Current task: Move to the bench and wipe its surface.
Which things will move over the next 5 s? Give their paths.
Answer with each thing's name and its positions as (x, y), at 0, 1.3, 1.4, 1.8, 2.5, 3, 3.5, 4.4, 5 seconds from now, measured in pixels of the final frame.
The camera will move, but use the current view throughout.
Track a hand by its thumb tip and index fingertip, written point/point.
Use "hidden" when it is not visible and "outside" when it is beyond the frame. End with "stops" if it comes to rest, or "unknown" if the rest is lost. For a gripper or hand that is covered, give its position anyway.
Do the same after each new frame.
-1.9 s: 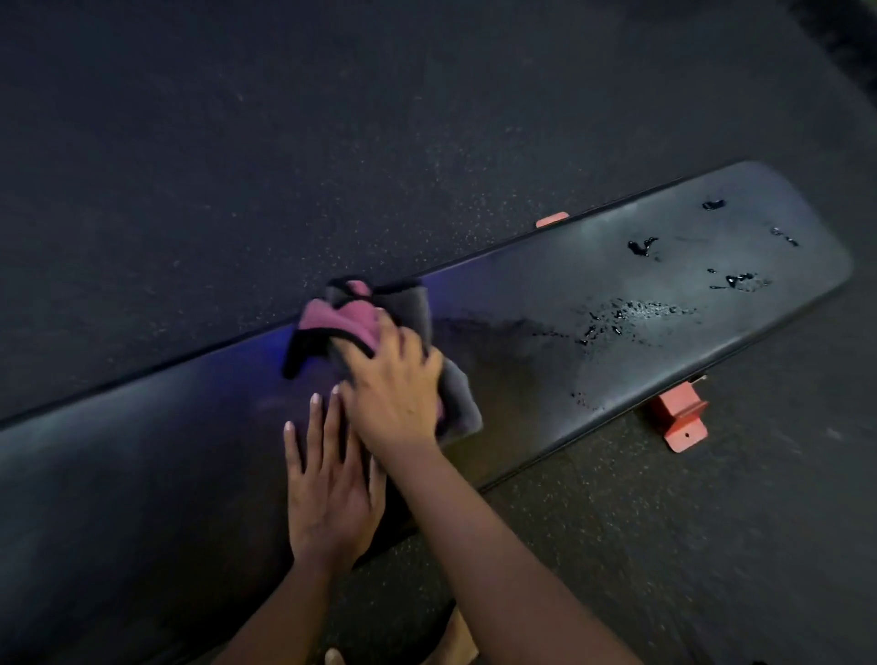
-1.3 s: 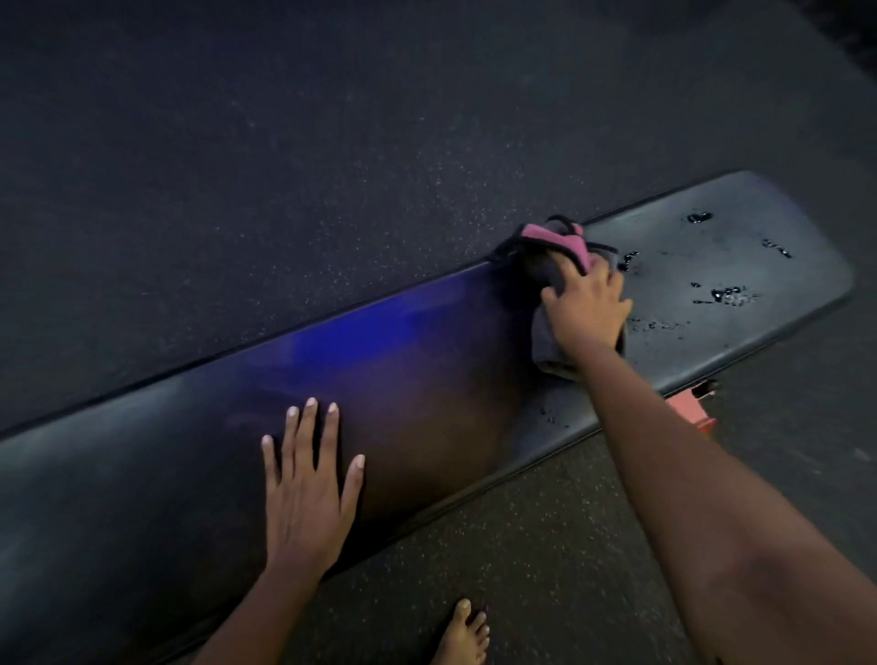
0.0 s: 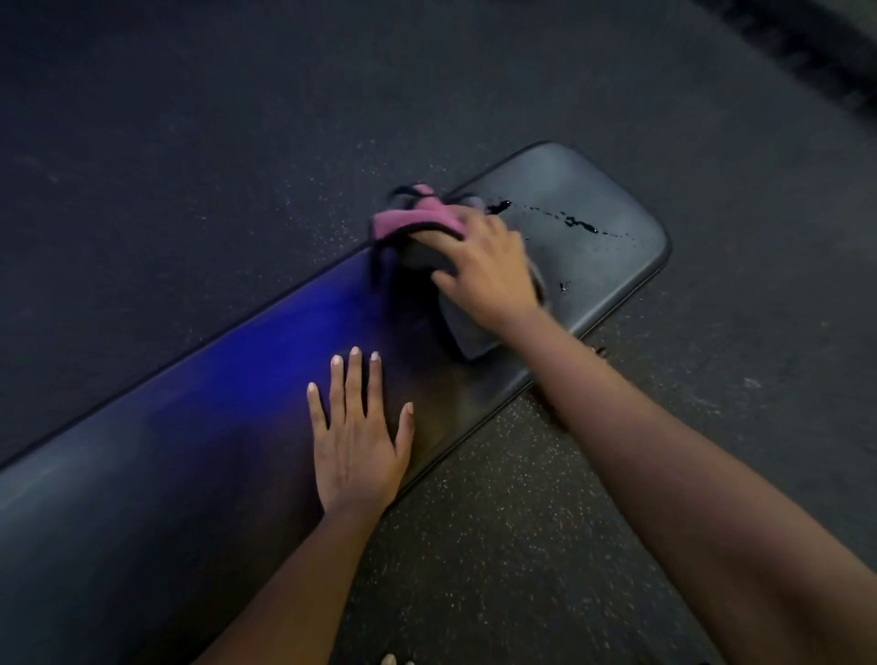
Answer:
gray and pink cleaning cloth: (452, 261) (572, 154) (577, 163) (572, 247) (606, 143) (625, 174) (672, 261) (476, 443) (252, 626)
left hand: (407, 402)/(369, 354) (525, 286)/(498, 254) (525, 285)/(499, 254) (529, 289)/(501, 254) (588, 243)/(563, 209) (585, 247)/(562, 210) (596, 239)/(568, 207) (337, 443)/(352, 396) (214, 549)/(240, 481)
right hand: (438, 265)/(421, 221) (567, 154)/(553, 120) (565, 162)/(550, 124) (573, 270)/(566, 238) (595, 142)/(580, 107) (608, 170)/(606, 140) (658, 245)/(700, 236) (444, 426)/(519, 417) (222, 610)/(307, 594)

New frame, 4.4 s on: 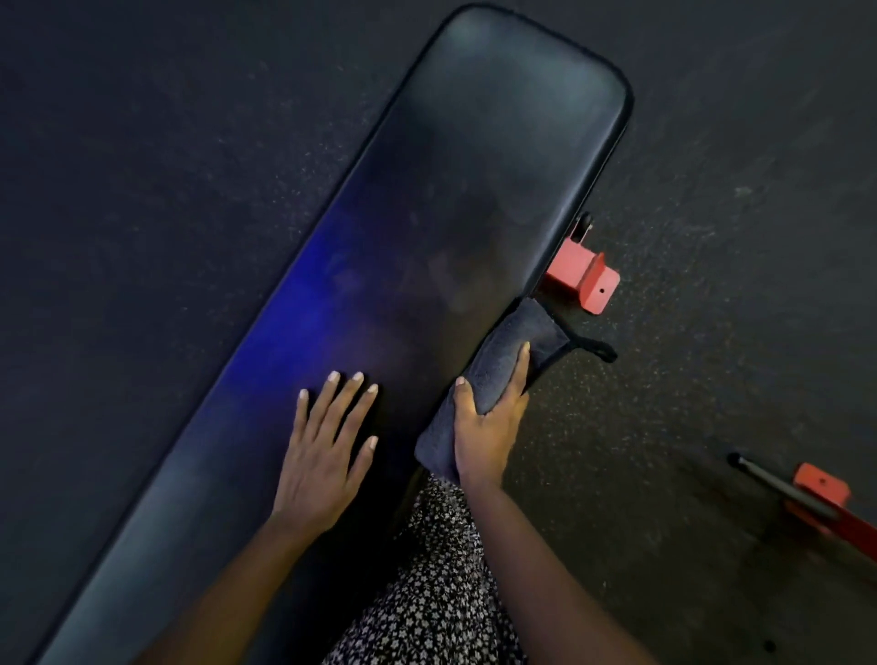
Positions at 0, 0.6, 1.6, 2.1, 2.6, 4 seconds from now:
gray and pink cleaning cloth: (493, 381) (368, 585) outside outside outside outside
left hand: (372, 429)/(367, 380) (311, 541)/(305, 485) outside outside outside outside
right hand: (460, 376)/(525, 343) (340, 581)/(400, 551) outside outside outside outside

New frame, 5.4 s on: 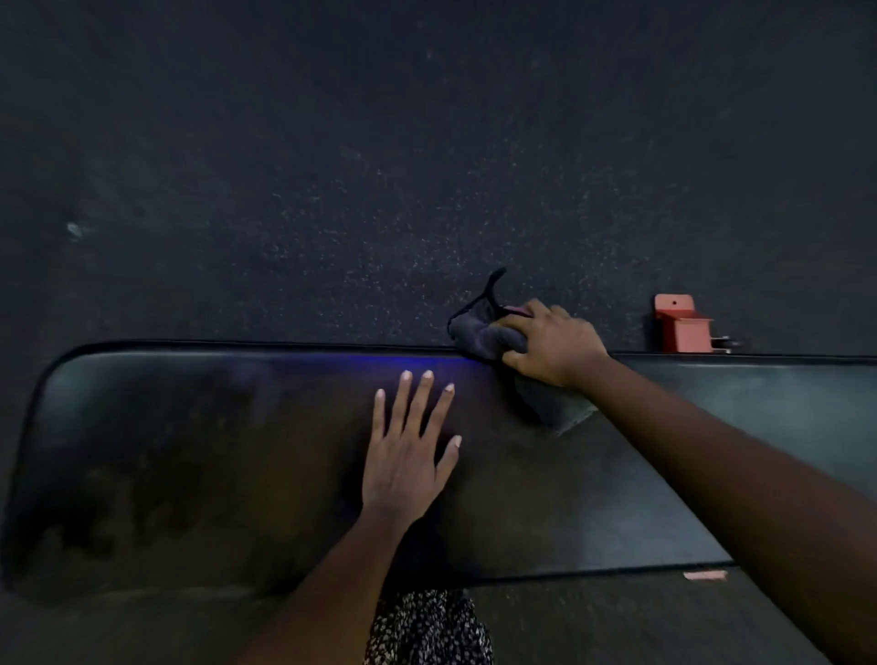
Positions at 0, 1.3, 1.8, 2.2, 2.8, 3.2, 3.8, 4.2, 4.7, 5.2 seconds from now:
gray and pink cleaning cloth: (521, 359) (779, 358) (786, 358) (823, 363) outside outside outside outside outside outside
left hand: (453, 437)/(442, 386) (737, 421)/(722, 377) (737, 421)/(724, 377) (812, 411)/(791, 377) outside outside outside outside outside outside
right hand: (501, 350)/(500, 316) (750, 342)/(740, 332) (744, 355)/(728, 330) (797, 346)/(782, 332) outside outside outside outside outside outside

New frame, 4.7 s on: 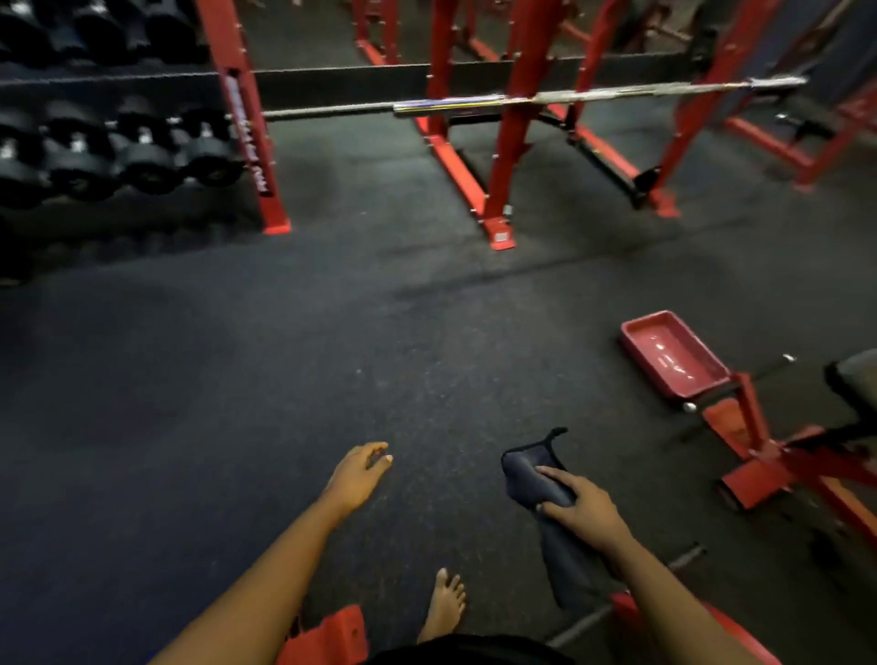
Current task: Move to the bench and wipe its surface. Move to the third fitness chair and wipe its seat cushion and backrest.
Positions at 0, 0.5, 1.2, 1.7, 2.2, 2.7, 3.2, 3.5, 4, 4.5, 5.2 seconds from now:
gray and pink cleaning cloth: (555, 518) (613, 403) (695, 263) (719, 196) (796, 186) outside outside outside outside outside outside
left hand: (393, 456)/(390, 445) (469, 350)/(466, 346) (614, 193)/(612, 196) (628, 161)/(624, 166) (753, 137)/(750, 143) (849, 139)/(846, 145) outside outside outside outside outside
right hand: (541, 508)/(539, 468) (599, 392)/(601, 372) (684, 255)/(688, 251) (713, 188)/(714, 185) (796, 176)/(802, 187) outside outside outside outside outside outside

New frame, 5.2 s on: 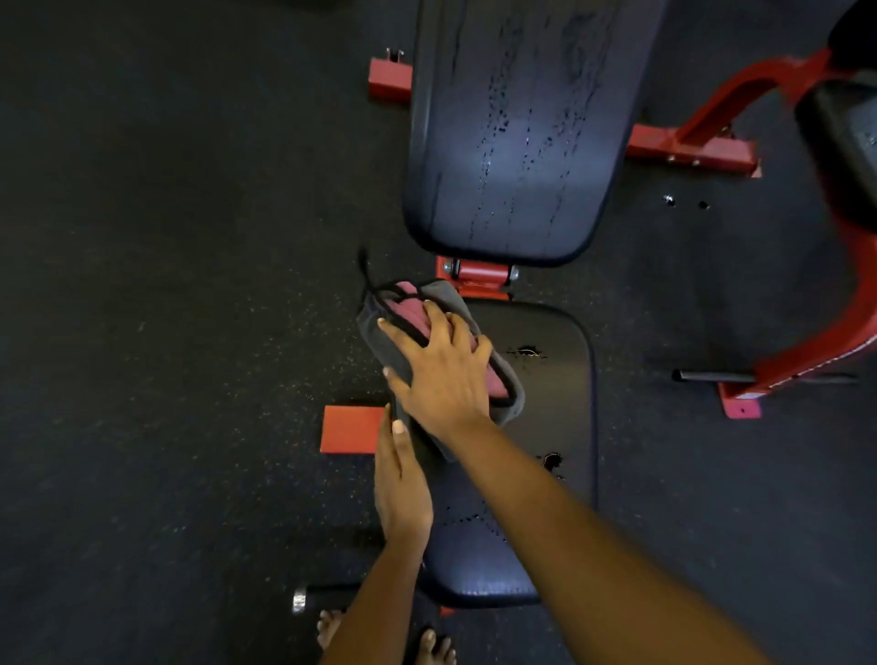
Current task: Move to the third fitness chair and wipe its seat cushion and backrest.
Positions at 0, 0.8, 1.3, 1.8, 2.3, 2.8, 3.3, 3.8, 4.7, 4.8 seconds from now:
gray and pink cleaning cloth: (436, 354) (573, 350) (434, 485) (568, 500) (617, 522) (523, 302) (555, 310) (610, 400) (437, 611) (422, 609)
left hand: (397, 422)/(384, 408) (416, 423)/(390, 403) (346, 451)/(411, 427) (404, 491)/(396, 475) (522, 523)/(492, 457) (525, 454)/(511, 403) (522, 452)/(512, 402) (523, 452)/(513, 402) (452, 494)/(484, 440) (449, 497)/(483, 443)
right hand: (394, 365)/(390, 314) (549, 334)/(573, 297) (394, 505)/(400, 450) (544, 509)/(572, 457) (609, 518)/(630, 463) (501, 305)/(475, 269) (550, 304)/(534, 273) (609, 395)/(625, 363) (462, 613)/(500, 647) (446, 609)/(484, 647)

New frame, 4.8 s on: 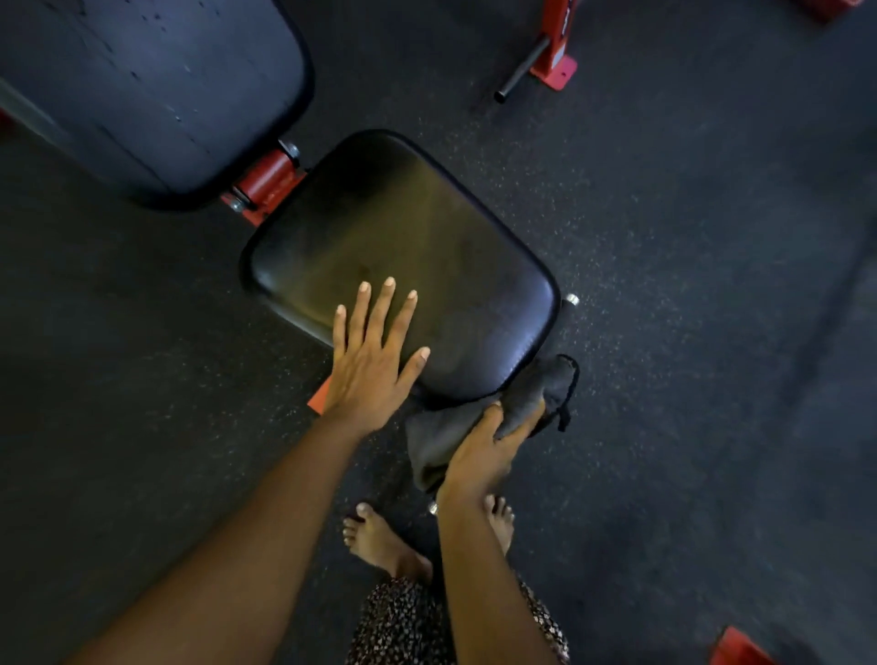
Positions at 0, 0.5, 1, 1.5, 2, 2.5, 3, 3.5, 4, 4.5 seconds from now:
gray and pink cleaning cloth: (486, 422) (449, 418) (388, 342) (257, 304) (257, 248) (311, 178) (313, 339) outside outside hidden
left hand: (424, 348)/(406, 291) (369, 384)/(349, 344) (289, 439)/(310, 422) (290, 331)/(314, 327) (295, 314)/(308, 329) (298, 319)/(321, 332) (314, 516)/(300, 495) outside outside unknown
right hand: (498, 405)/(541, 395) (413, 445)/(424, 385) (411, 408)/(392, 394) (242, 321)/(231, 327) (255, 263)/(200, 270) (306, 187)/(256, 182) (363, 373)/(295, 352) outside outside unknown

